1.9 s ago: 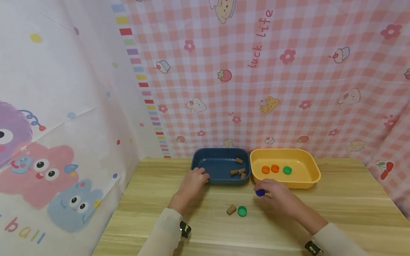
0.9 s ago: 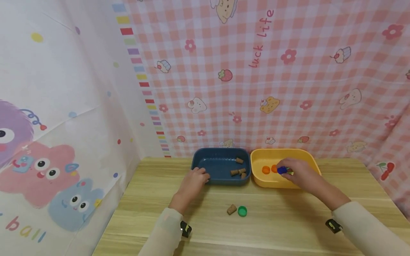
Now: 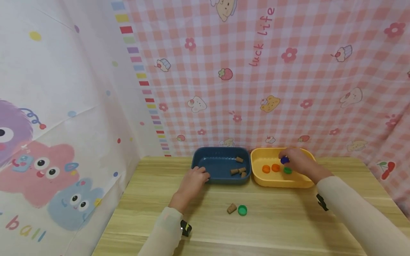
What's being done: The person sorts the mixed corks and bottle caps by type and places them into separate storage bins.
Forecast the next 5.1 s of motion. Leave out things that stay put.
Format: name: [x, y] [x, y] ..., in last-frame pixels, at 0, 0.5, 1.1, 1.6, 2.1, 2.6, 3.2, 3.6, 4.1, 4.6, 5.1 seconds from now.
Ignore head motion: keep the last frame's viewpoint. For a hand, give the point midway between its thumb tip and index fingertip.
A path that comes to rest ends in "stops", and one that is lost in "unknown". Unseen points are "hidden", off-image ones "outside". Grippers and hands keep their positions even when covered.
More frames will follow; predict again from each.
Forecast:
right hand: [277, 161] [276, 158] [275, 157] [275, 158] [277, 159] [277, 163] [268, 176] [251, 187] [240, 199] [235, 206] [236, 207]

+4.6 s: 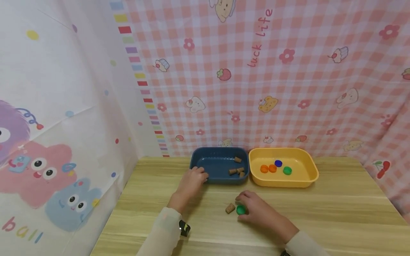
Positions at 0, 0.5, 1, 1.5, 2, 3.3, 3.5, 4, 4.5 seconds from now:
green bottle cap: [241, 210] [241, 209] [241, 209] [247, 206] [257, 200] [281, 168] [282, 166] stops
right hand: [233, 206] [235, 207] [236, 208] [241, 204] [251, 199] [273, 170] [274, 167] stops

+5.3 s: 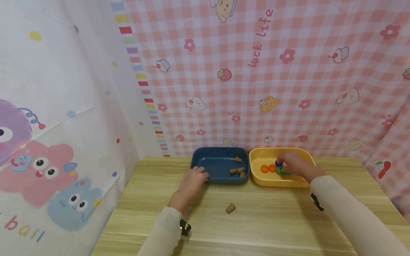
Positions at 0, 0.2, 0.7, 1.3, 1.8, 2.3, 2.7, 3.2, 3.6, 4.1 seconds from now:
right hand: [274, 166] [274, 166] [270, 167] [262, 176] [250, 187] [234, 198] [226, 206] stops

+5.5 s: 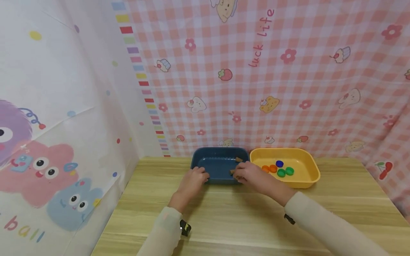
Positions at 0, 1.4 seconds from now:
brown cork: [238, 177] [238, 159]
right hand: [233, 177] [232, 160]

